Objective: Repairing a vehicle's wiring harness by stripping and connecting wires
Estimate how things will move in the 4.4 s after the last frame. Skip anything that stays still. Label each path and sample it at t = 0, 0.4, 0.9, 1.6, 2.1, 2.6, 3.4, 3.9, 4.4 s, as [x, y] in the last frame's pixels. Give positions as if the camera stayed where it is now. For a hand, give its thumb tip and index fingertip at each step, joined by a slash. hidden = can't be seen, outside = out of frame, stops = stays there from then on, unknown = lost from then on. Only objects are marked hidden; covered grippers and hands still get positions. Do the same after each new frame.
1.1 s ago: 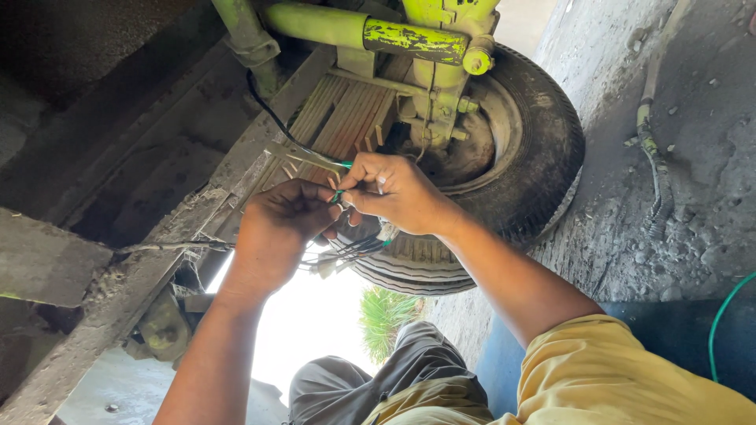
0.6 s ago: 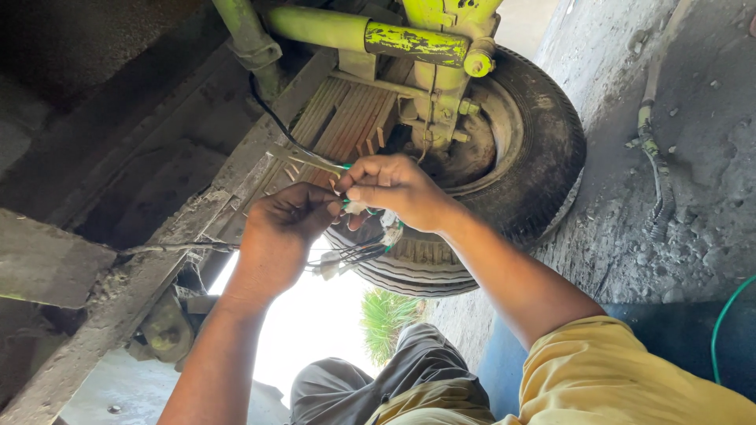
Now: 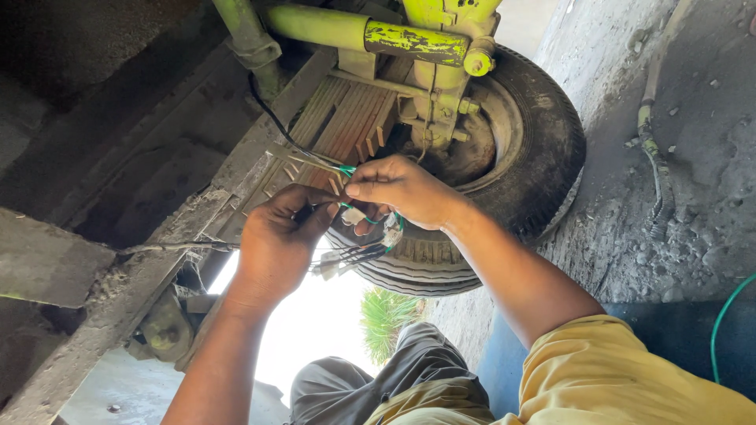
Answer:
green and black wiring harness with white connectors: [350, 210] [347, 213] [343, 218] [339, 215] [339, 221] [340, 224] stops
left hand: [333, 213]/[335, 210] [328, 216]/[334, 220] [329, 217]/[329, 224] [320, 215]/[322, 222] [319, 217]/[320, 217] [331, 223]/[321, 225] [320, 228]/[315, 230] [312, 221]/[315, 226] [320, 231]/[316, 234]
right hand: [351, 191]/[349, 197] [341, 201]/[340, 199] [335, 206]/[342, 206] [335, 217]/[337, 206] [342, 224]/[336, 202] [340, 237]/[346, 225] [338, 226]/[342, 216] [324, 217]/[331, 216] [331, 240]/[333, 224]

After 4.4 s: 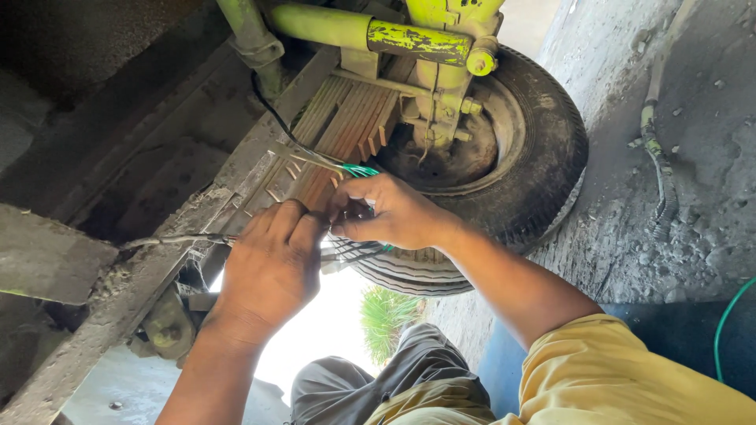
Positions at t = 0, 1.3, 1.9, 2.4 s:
left hand: [321, 230]/[317, 232] [322, 207]/[323, 220] [332, 221]/[325, 216] [323, 209]/[314, 220]
right hand: [332, 238]/[334, 222] [335, 213]/[347, 214] [339, 222]/[346, 217] [326, 215]/[350, 216]

